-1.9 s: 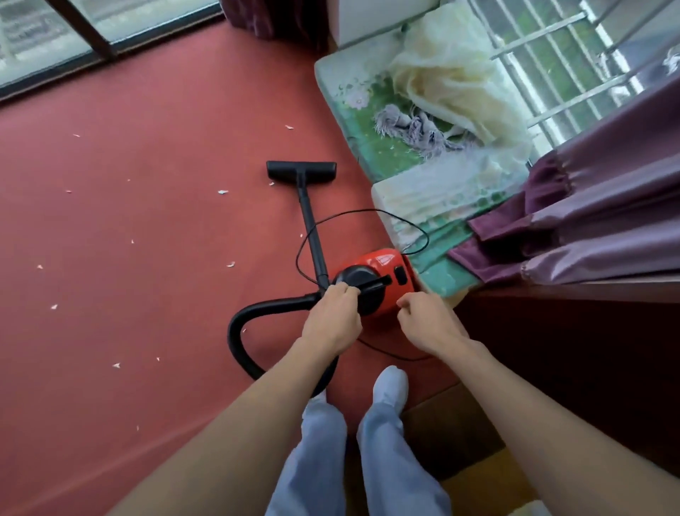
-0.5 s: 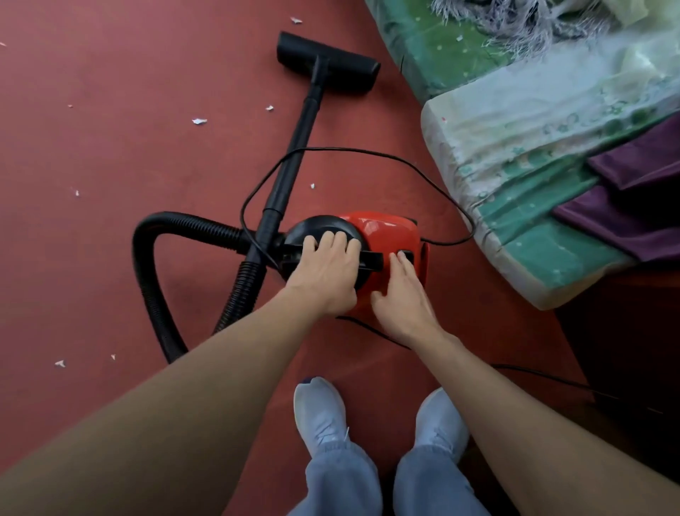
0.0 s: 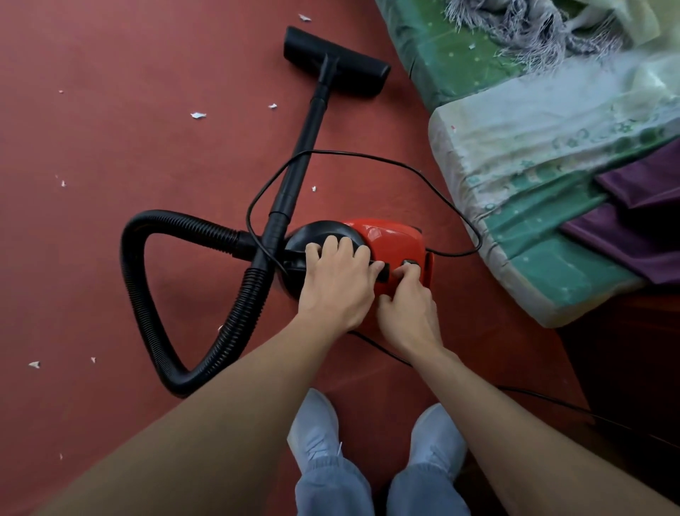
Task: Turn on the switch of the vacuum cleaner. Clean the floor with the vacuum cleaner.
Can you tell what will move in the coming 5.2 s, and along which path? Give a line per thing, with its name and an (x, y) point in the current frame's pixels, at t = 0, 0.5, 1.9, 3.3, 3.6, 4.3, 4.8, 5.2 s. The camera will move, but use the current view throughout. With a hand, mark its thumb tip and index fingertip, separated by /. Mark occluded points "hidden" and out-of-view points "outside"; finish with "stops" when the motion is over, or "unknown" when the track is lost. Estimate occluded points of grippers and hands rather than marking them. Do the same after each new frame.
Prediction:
black vacuum wand with floor nozzle and hose: (301, 157) (301, 157) (257, 154) (138, 44) outside hidden hidden outside
red and black vacuum cleaner body: (361, 264) (359, 262) (306, 259) stops
left hand: (376, 257)/(358, 263) (377, 255)/(359, 264) (152, 331)/(175, 302) outside unknown
right hand: (391, 296)/(396, 270) (396, 297)/(395, 279) (217, 303)/(239, 310) (111, 143)/(103, 191) unknown

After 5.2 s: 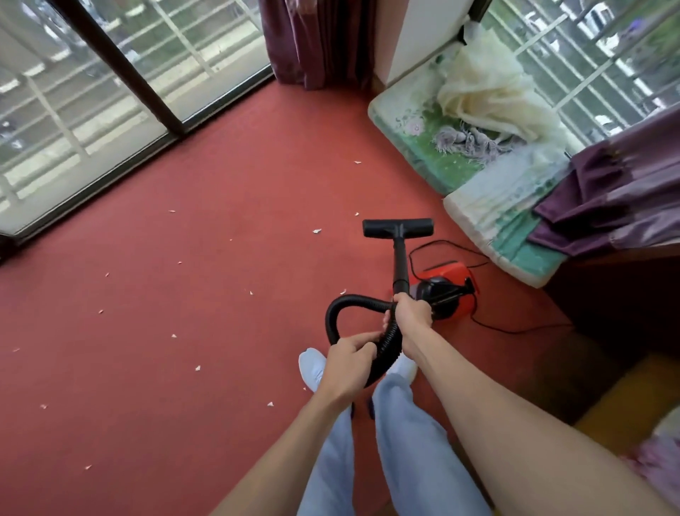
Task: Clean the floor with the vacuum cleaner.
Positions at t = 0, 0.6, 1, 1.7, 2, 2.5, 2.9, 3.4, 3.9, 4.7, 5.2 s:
black vacuum wand with floor nozzle and hose: (401, 266) (392, 282) (389, 295) (397, 272) (388, 265) (371, 249) (371, 254) (365, 238) (365, 193) (346, 172) (372, 210)
red and black vacuum cleaner body: (442, 295) (442, 295) (442, 295) (442, 295) (442, 295) (442, 295) (442, 295) (442, 295) (425, 290) (418, 287) (461, 303)
left hand: (369, 353)/(399, 339) (376, 345)/(399, 338) (373, 344)/(389, 349) (391, 319)/(391, 346) (370, 306)/(385, 314) (357, 290)/(373, 298) (355, 290)/(373, 305) (351, 276)/(369, 286) (360, 229)/(379, 233) (342, 210)/(358, 214) (385, 247)/(403, 255)
right hand: (394, 297)/(389, 307) (392, 311)/(387, 315) (387, 325)/(384, 331) (395, 304)/(391, 311) (384, 291)/(379, 300) (373, 277)/(371, 284) (374, 282)/(372, 290) (367, 263)/(366, 271) (372, 217)/(370, 224) (354, 195)/(353, 203) (392, 238)/(394, 247)

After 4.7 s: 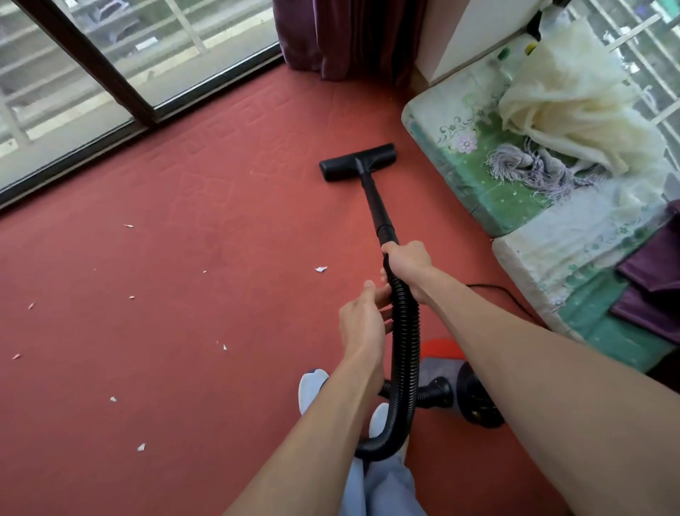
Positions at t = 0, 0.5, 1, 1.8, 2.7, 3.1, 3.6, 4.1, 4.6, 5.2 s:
black vacuum wand with floor nozzle and hose: (377, 210) (415, 278) (483, 374) (329, 322) (460, 408) (425, 430) (452, 499) (466, 504) (464, 509) outside
red and black vacuum cleaner body: (467, 387) (513, 396) stops
left hand: (369, 284)/(395, 291) (445, 365)/(480, 389) (555, 457)/(612, 486) (371, 411)/(408, 414) (532, 506)/(603, 515) outside outside outside outside outside
right hand: (387, 248)/(385, 261) (446, 329)/(448, 345) (542, 415)/(550, 436) (367, 349)/(375, 361) (515, 434)/(522, 449) (470, 460)/(475, 454) outside outside outside/(513, 509) outside

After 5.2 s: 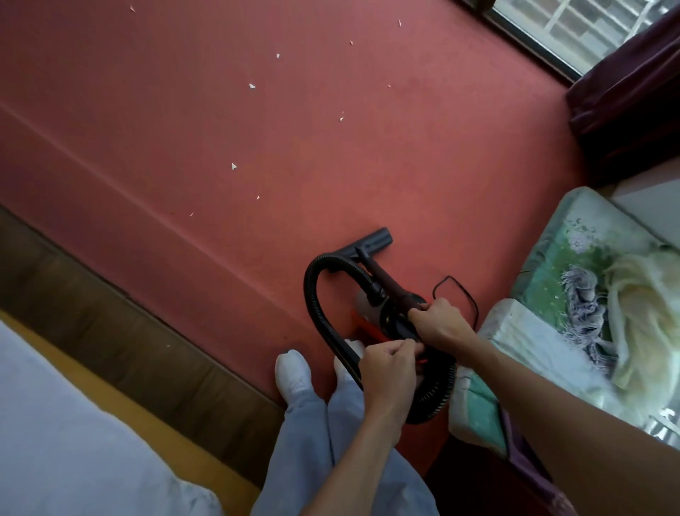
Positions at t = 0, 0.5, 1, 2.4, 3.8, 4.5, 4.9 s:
black vacuum wand with floor nozzle and hose: (384, 279) (364, 295) (313, 255) (332, 280) (243, 229) (227, 174) (230, 196)
left hand: (418, 345)/(429, 361) (411, 368)/(421, 381) (337, 319)/(339, 333) (348, 344)/(352, 365) (234, 283)/(241, 307) (236, 218)/(254, 231) (239, 240)/(261, 250)
right hand: (411, 312)/(412, 319) (399, 331)/(400, 336) (335, 285)/(344, 288) (347, 310)/(359, 317) (261, 259)/(274, 267) (250, 200)/(261, 204) (254, 221)/(262, 229)

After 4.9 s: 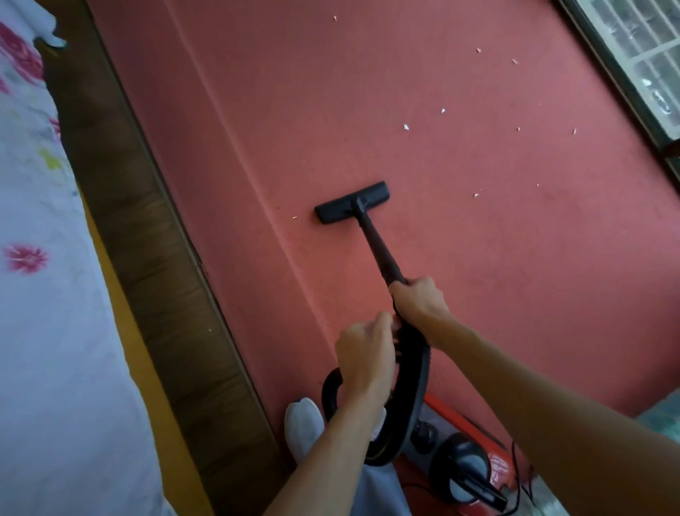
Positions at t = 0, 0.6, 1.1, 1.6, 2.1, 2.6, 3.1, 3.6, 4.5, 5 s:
black vacuum wand with floor nozzle and hose: (379, 248) (313, 246) (325, 286) (336, 288) (373, 334) (382, 403) (368, 413) (388, 402) (403, 414) (408, 414)
left hand: (396, 320)/(408, 338) (335, 315)/(349, 342) (337, 366)/(356, 388) (344, 371)/(356, 399) (330, 399)/(318, 433) (320, 475)/(297, 512) (322, 475)/(303, 502) (354, 460)/(329, 483) (395, 499)/(372, 513) (415, 484)/(391, 509)
right hand: (395, 288)/(392, 295) (337, 280)/(342, 285) (350, 334)/(352, 338) (354, 331)/(361, 334) (354, 375)/(347, 379) (344, 449)/(333, 447) (336, 448)/(323, 446) (360, 432)/(345, 436) (390, 462)/(380, 459) (406, 463)/(394, 459)

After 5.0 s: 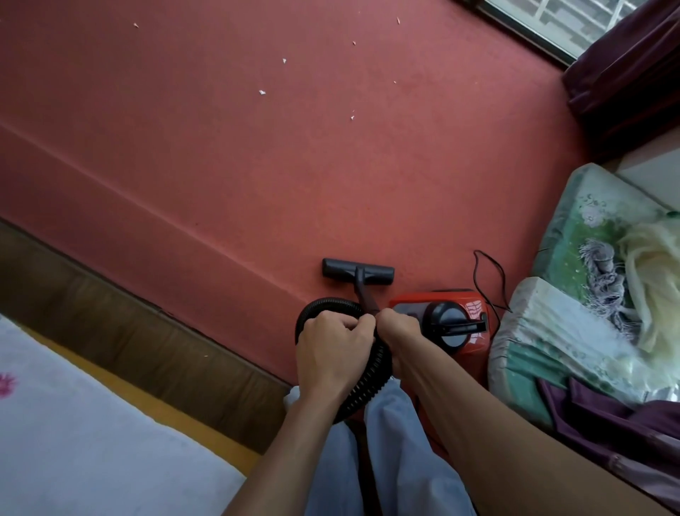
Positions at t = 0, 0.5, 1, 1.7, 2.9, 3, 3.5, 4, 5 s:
black vacuum wand with floor nozzle and hose: (364, 295) (365, 287) (373, 243) (363, 168) (366, 58) (369, 46) (403, 50) outside outside
red and black vacuum cleaner body: (442, 325) (442, 325) (442, 325) (442, 325) (404, 244) (409, 228) (435, 157) (444, 29) outside
left hand: (367, 317)/(366, 345) (365, 322)/(359, 358) (373, 290)/(361, 320) (371, 192)/(368, 220) (360, 76)/(375, 84) (365, 66)/(375, 79) (410, 36)/(413, 53) outside outside
right hand: (379, 325)/(372, 330) (367, 326)/(362, 331) (381, 275)/(382, 284) (367, 195)/(367, 208) (367, 90)/(361, 100) (371, 81)/(367, 86) (403, 83)/(399, 87) (405, 26)/(400, 31) outside

